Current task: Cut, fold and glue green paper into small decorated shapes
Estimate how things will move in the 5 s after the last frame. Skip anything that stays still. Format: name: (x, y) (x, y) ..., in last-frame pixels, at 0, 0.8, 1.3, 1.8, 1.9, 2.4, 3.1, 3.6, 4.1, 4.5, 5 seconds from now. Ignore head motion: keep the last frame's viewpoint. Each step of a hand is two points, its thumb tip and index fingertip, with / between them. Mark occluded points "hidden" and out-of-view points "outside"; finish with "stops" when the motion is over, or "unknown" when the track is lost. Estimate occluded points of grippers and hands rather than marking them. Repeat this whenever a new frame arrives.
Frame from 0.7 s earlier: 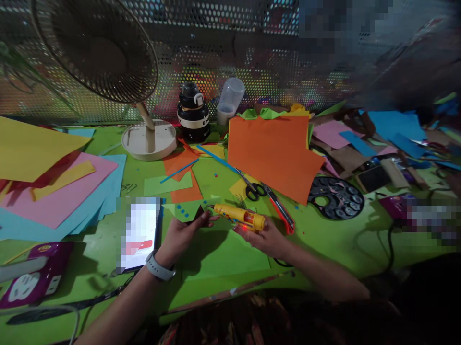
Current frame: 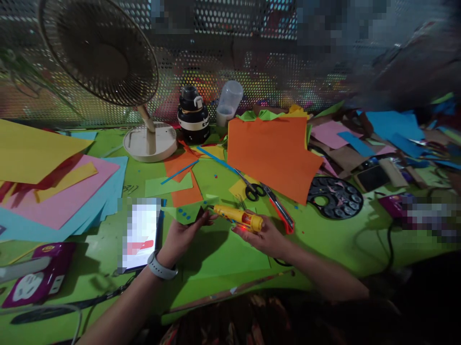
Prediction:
yellow hot glue gun: (287, 216) (328, 215) (322, 219) stops
small green paper piece with blue dots: (188, 212) (184, 200) (178, 200) (178, 199) (179, 199) (180, 200) (182, 198) (182, 199) (183, 199) (183, 199) (190, 206)
metal tweezers: (239, 202) (239, 202) (239, 202) (245, 191) (241, 191) (226, 197) (225, 202) (225, 202) (224, 204) (228, 200) (228, 209)
left hand: (209, 216)/(208, 213) (198, 204)/(196, 200) (194, 203)/(191, 200) (193, 203)/(191, 199) (193, 203)/(191, 199) (193, 203)/(191, 199) (194, 202)/(192, 198) (196, 203)/(193, 199) (196, 203)/(194, 199) (197, 203)/(195, 199) (208, 212)/(210, 210)

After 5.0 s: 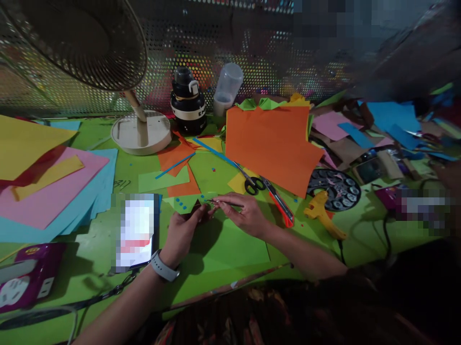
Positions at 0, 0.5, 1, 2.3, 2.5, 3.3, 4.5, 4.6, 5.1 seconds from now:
small green paper piece with blue dots: (187, 202) (187, 202) (188, 202) (193, 205) (194, 205) (193, 206) (214, 189) (213, 189) (207, 221)
metal tweezers: (226, 203) (226, 203) (235, 194) (230, 195) (230, 196) (230, 195) (243, 185) (244, 186) (239, 190)
left hand: (207, 208)/(208, 206) (206, 208)/(208, 206) (205, 207)/(206, 205) (211, 213)/(211, 208) (212, 213)/(211, 209) (213, 214)/(213, 210) (212, 215)/(212, 218) (209, 213)/(209, 222) (223, 233)/(218, 203)
right hand: (220, 206)/(211, 201) (220, 207)/(211, 200) (227, 198)/(219, 185) (220, 203)/(214, 187) (220, 203)/(214, 187) (219, 202)/(213, 188) (234, 187)/(230, 176) (233, 188)/(229, 177) (227, 193)/(224, 181)

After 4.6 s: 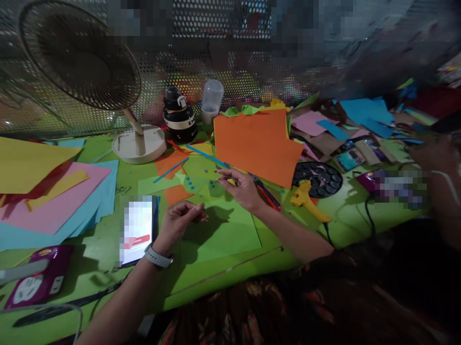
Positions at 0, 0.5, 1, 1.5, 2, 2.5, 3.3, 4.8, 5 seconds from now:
yellow hot glue gun: (306, 199) (306, 199) (306, 199) (306, 199) (306, 199) (305, 198) (348, 198) (234, 203) (235, 204)
small green paper piece with blue dots: (202, 184) (200, 213) (181, 217) (198, 193) (188, 198) stops
metal tweezers: (228, 178) (225, 183) (218, 188) (223, 191) (229, 181) (231, 188) stops
left hand: (200, 206)/(202, 214) (213, 221)/(209, 198) (194, 221)/(196, 212) (208, 214)/(209, 211) (202, 206)/(204, 207) (197, 203)/(198, 203) (201, 203)/(201, 207) stops
right hand: (219, 182)/(216, 173) (215, 186)/(212, 177) (213, 191)/(207, 189) (212, 196)/(211, 191) (219, 189)/(216, 181) (293, 199)/(292, 184) (334, 204)/(329, 192) (225, 213)/(223, 210) (225, 214)/(224, 210)

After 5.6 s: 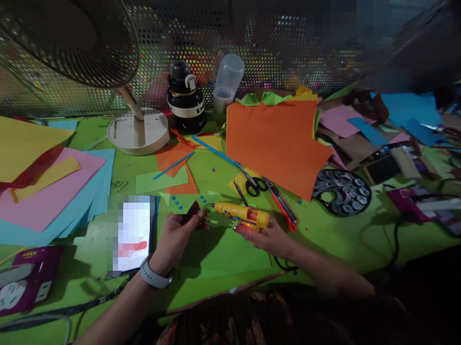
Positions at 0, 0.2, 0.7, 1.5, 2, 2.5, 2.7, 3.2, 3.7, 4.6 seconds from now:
yellow hot glue gun: (245, 216) (245, 216) (244, 217) (243, 217) (244, 218) (329, 204) (328, 205) (327, 210) stops
small green paper piece with blue dots: (187, 202) (187, 202) (187, 202) (186, 202) (186, 204) (164, 194) (163, 194) (167, 196) (171, 195) (171, 197)
metal tweezers: (241, 193) (241, 193) (241, 193) (241, 193) (241, 193) (241, 193) (241, 193) (239, 189) (247, 184) (225, 197)
left hand: (204, 214)/(204, 213) (204, 214)/(205, 214) (205, 215)/(206, 217) (204, 216)/(205, 220) (204, 215)/(202, 213) (186, 203)/(184, 201) (185, 203)/(181, 200) (188, 204)/(187, 202) stops
right hand: (236, 231)/(233, 223) (235, 231)/(231, 222) (235, 231)/(231, 222) (236, 231)/(233, 224) (236, 233)/(240, 228) (322, 212)/(329, 206) (328, 212)/(333, 202) (239, 198)/(244, 193) (247, 193)/(245, 180) (218, 201)/(216, 203)

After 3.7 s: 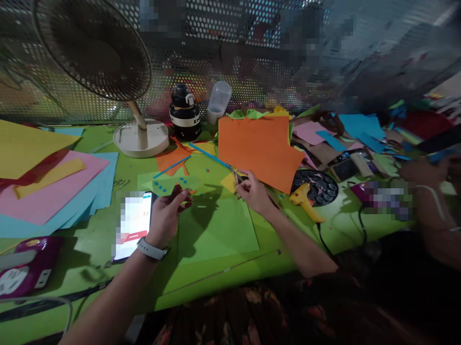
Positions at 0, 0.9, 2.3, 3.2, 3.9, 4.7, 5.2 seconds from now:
metal tweezers: (237, 179) (218, 189) (213, 191) (213, 189) (214, 186) (214, 187) (226, 177)
right hand: (237, 186)/(235, 177) (213, 191)/(211, 195) (207, 193)/(204, 191) (208, 192)/(205, 190) (206, 186)/(205, 186) (207, 186)/(205, 188) (218, 175)/(215, 177)

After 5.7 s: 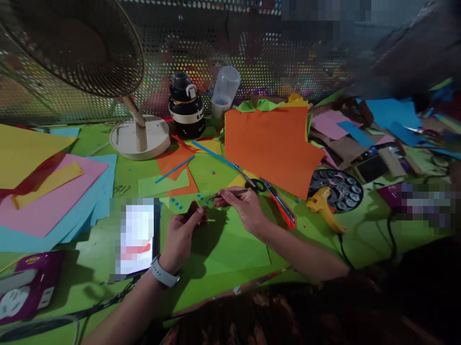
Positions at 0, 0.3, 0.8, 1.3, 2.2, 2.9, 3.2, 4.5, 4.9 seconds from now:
metal tweezers: (230, 193) (231, 194) (231, 196) (230, 199) (231, 200) (232, 193) (229, 194) (226, 198) (223, 204)
right hand: (221, 193)/(217, 195) (221, 196)/(217, 196) (220, 199)/(215, 200) (221, 203)/(214, 199) (220, 203)/(215, 201) (225, 193)/(217, 184) (218, 203)/(215, 194) (215, 207)/(213, 199) (213, 211)/(211, 203)

